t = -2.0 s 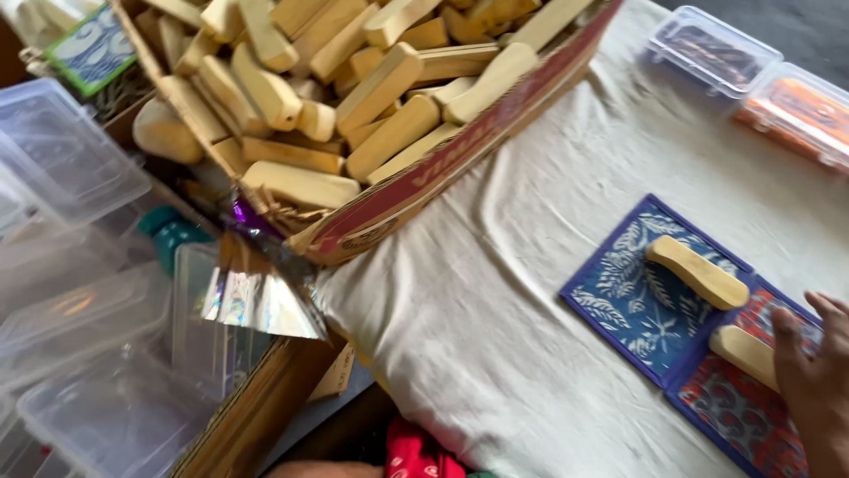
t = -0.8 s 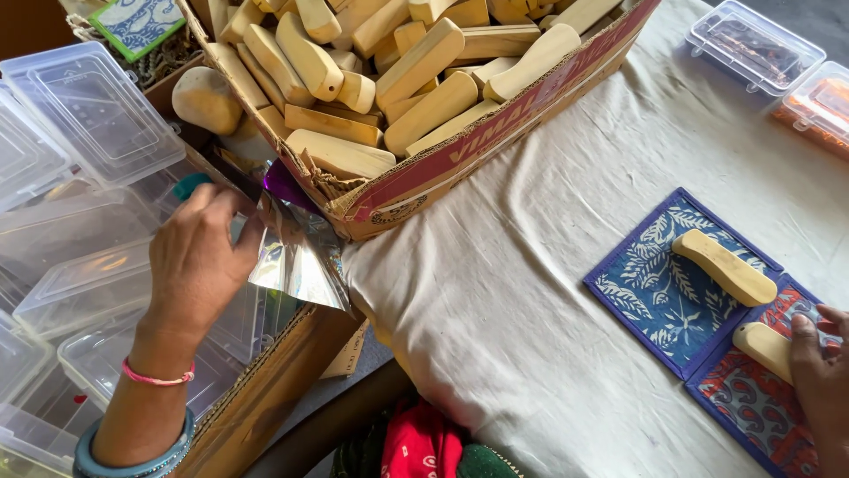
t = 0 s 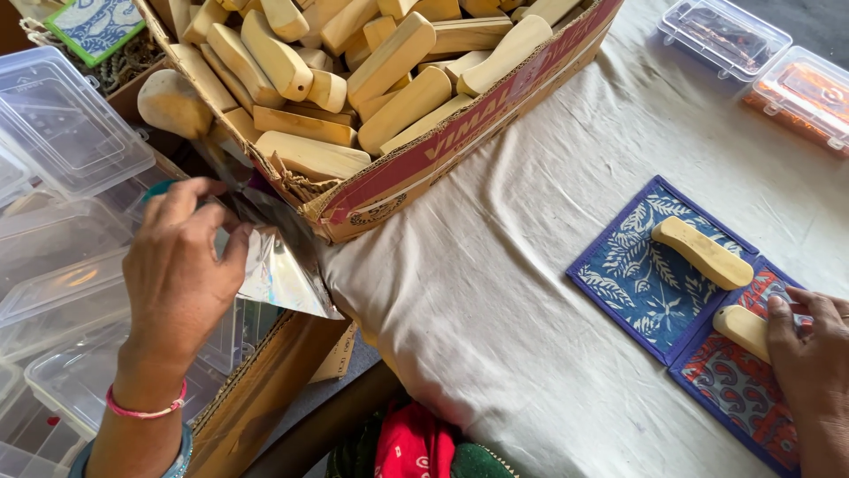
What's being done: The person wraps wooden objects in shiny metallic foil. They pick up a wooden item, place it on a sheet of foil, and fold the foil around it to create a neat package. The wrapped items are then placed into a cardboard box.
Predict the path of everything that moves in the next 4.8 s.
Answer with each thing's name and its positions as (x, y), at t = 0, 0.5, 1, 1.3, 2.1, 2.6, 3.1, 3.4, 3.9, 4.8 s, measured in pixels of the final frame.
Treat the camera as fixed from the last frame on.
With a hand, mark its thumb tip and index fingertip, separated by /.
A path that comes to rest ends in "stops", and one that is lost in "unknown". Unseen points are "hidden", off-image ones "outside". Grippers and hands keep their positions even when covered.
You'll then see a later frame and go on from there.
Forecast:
magenta and silver foil sheet: (284, 266) (294, 274) (304, 281) (312, 287) (479, 259) (581, 321) (583, 320) (622, 279) (665, 251) (610, 330)
pale wooden block: (756, 333) (747, 330) (777, 338) stops
left hand: (248, 233)/(234, 225) (280, 237)/(254, 243) (304, 236)/(277, 233) (310, 236)/(275, 247) (294, 225)/(290, 226) (399, 278)/(377, 246) (638, 373)/(635, 338) (684, 351)/(684, 318) (677, 273)/(677, 244) (623, 284)/(646, 290)
right hand: (778, 301)/(795, 297) (751, 294)/(777, 288) (345, 300)/(350, 249) (315, 271)/(319, 257) (568, 255)/(559, 249) (688, 342)/(680, 329) (684, 344)/(674, 348) (744, 336)/(733, 343) (696, 368)/(717, 368) (732, 385)/(703, 311)

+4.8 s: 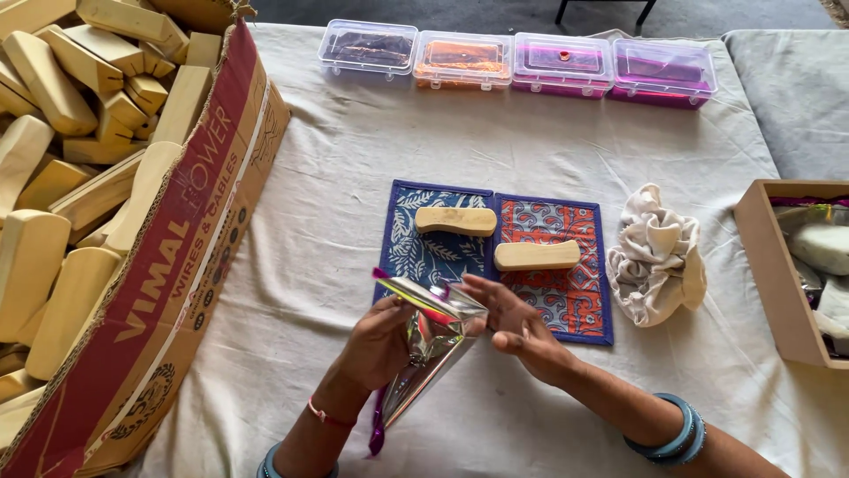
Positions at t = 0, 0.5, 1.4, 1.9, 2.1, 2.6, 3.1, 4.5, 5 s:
magenta and silver foil sheet: (424, 339) (432, 355) (428, 309) (431, 291) (447, 322) (459, 283) (433, 339) (436, 260) (450, 279)
left hand: (404, 300)/(422, 292) (427, 313)/(454, 308) (392, 275)/(418, 273) (396, 274)/(405, 270) (407, 279)/(416, 261) (450, 318)/(456, 305) (422, 304)/(446, 281) (426, 231)/(388, 188) (476, 281)/(458, 277)
right hand: (497, 338)/(467, 280) (498, 362)/(454, 287) (486, 335)/(472, 310) (484, 317)/(482, 307) (488, 297)/(484, 292) (512, 277)/(509, 280) (482, 334)/(462, 298) (479, 239)/(475, 223) (472, 235)/(469, 217)

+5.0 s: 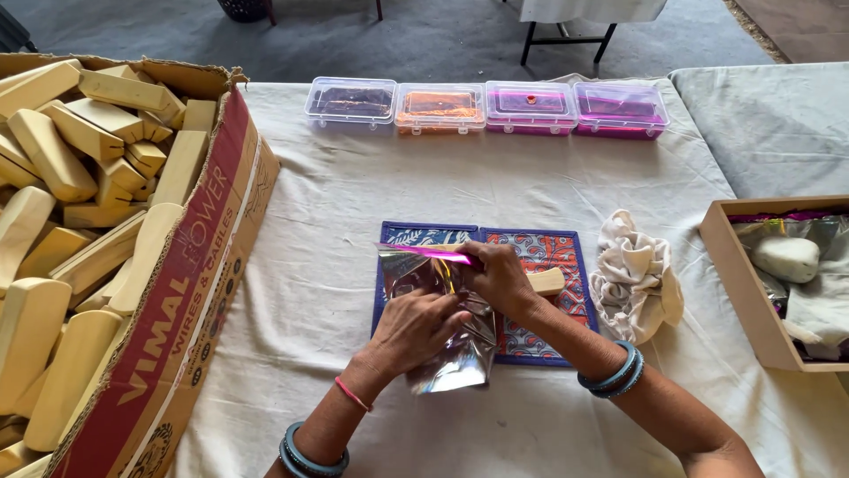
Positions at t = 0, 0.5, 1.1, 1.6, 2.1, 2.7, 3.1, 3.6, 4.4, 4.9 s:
magenta and silver foil sheet: (440, 312) (438, 301) (453, 290) (445, 288) (446, 289) (448, 285) (447, 286) (461, 283) (463, 285) (495, 308)
curved wooden block: (444, 248) (456, 243) (470, 236) (458, 237) (450, 245) (451, 245) (451, 245) (461, 240) (462, 239) (507, 257)
pale wooden block: (531, 281) (531, 281) (531, 281) (531, 281) (531, 281) (552, 268) (581, 249) (589, 247) stops
left hand: (465, 312)/(448, 309) (455, 327)/(449, 293) (480, 324)/(479, 265) (458, 302)/(477, 270) (482, 325)/(472, 271) (480, 324)/(475, 275) (481, 323)/(473, 276) (455, 259)/(449, 224) (451, 257)/(449, 231) (491, 270)/(497, 243)
right hand: (459, 267)/(455, 250) (480, 268)/(454, 235) (494, 255)/(496, 219) (475, 259)/(475, 228) (470, 263)/(465, 231) (559, 292)/(556, 257) (536, 259)/(536, 231) (495, 238)/(487, 228) (492, 252)/(504, 234) (553, 264)/(557, 245)

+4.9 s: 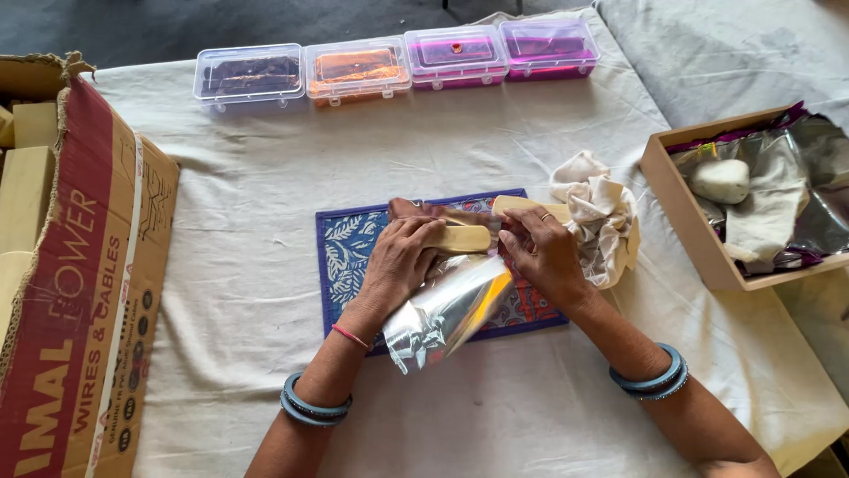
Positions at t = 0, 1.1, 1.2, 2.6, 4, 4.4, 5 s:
magenta and silver foil sheet: (448, 292) (447, 285) (446, 286) (457, 317) (454, 294) (448, 296) (450, 276)
left hand: (437, 254)/(440, 223) (499, 404)/(502, 355) (500, 405)/(499, 356) (449, 267)/(443, 232) (437, 269)/(438, 258) (422, 257)/(412, 253) (430, 253)/(424, 210)
right hand: (500, 236)/(501, 215) (464, 238)/(461, 220) (458, 235)/(455, 214) (459, 263)/(458, 241) (474, 253)/(472, 226) (476, 260)/(470, 234) (480, 251)/(478, 227)

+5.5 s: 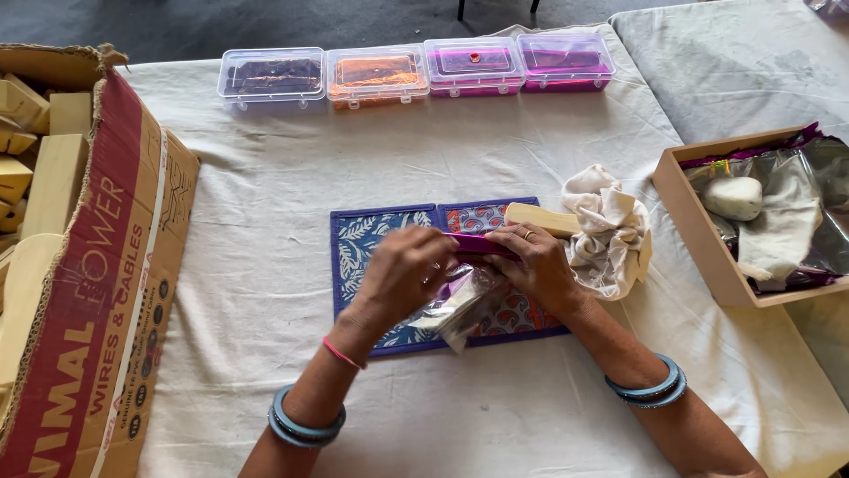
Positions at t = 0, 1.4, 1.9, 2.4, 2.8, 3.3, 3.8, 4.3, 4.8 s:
magenta and silver foil sheet: (462, 281) (458, 276) (458, 281) (453, 272) (471, 298) (478, 295) (481, 286) (461, 276) (460, 280)
curved wooden block: (470, 244) (460, 240) (458, 246) (455, 247) (466, 252) (478, 254) (474, 246) (456, 247) (452, 253)
left hand: (448, 258)/(447, 241) (479, 340)/(492, 312) (494, 354)/(496, 338) (479, 315)/(474, 310) (448, 261)/(452, 246) (456, 267)/(463, 242) (452, 269)/(449, 225) (486, 305)/(479, 268) (520, 389)/(519, 333)
right hand: (490, 258)/(489, 235) (487, 256)/(489, 232) (488, 268)/(488, 248) (486, 270)/(489, 249) (487, 274)/(487, 249) (483, 277)/(484, 236) (511, 259)/(494, 226) (486, 262)/(480, 238) (479, 261)/(469, 231)

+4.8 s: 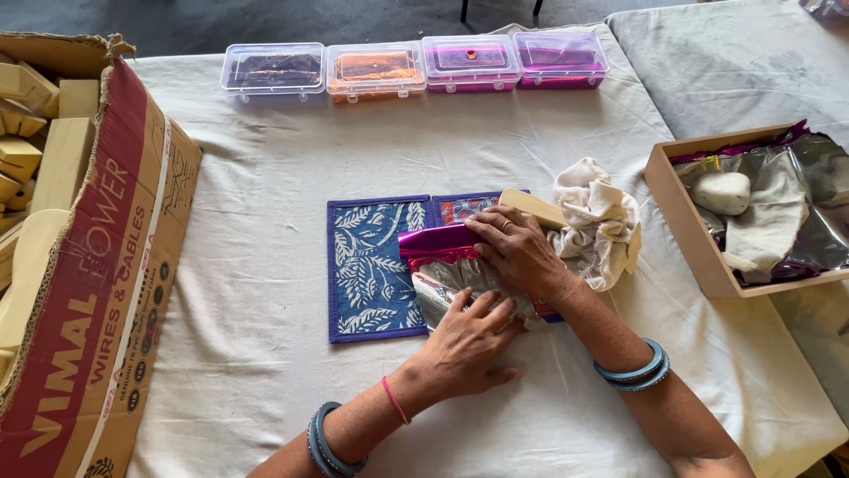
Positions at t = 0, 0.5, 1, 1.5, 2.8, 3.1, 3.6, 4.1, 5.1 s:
magenta and silver foil sheet: (458, 268) (459, 272) (461, 275) (462, 279) (463, 277) (461, 281) (459, 284) (459, 289) (473, 262)
curved wooden block: (451, 242) (456, 251) (458, 253) (457, 259) (459, 260) (458, 271) (457, 276) (457, 284) (473, 262)
left hand: (515, 375)/(515, 321) (519, 377)/(524, 315) (521, 380)/(520, 314) (524, 378)/(520, 310) (527, 375)/(520, 311) (526, 376)/(520, 307) (527, 373)/(520, 314) (525, 376)/(524, 326) (468, 294)/(464, 237)
right hand: (477, 250)/(468, 221) (479, 261)/(477, 240) (480, 261)/(468, 236) (489, 266)/(473, 244) (486, 265)/(480, 238) (486, 279)/(484, 251) (484, 290)/(479, 269) (478, 294)/(468, 260) (497, 276)/(483, 238)

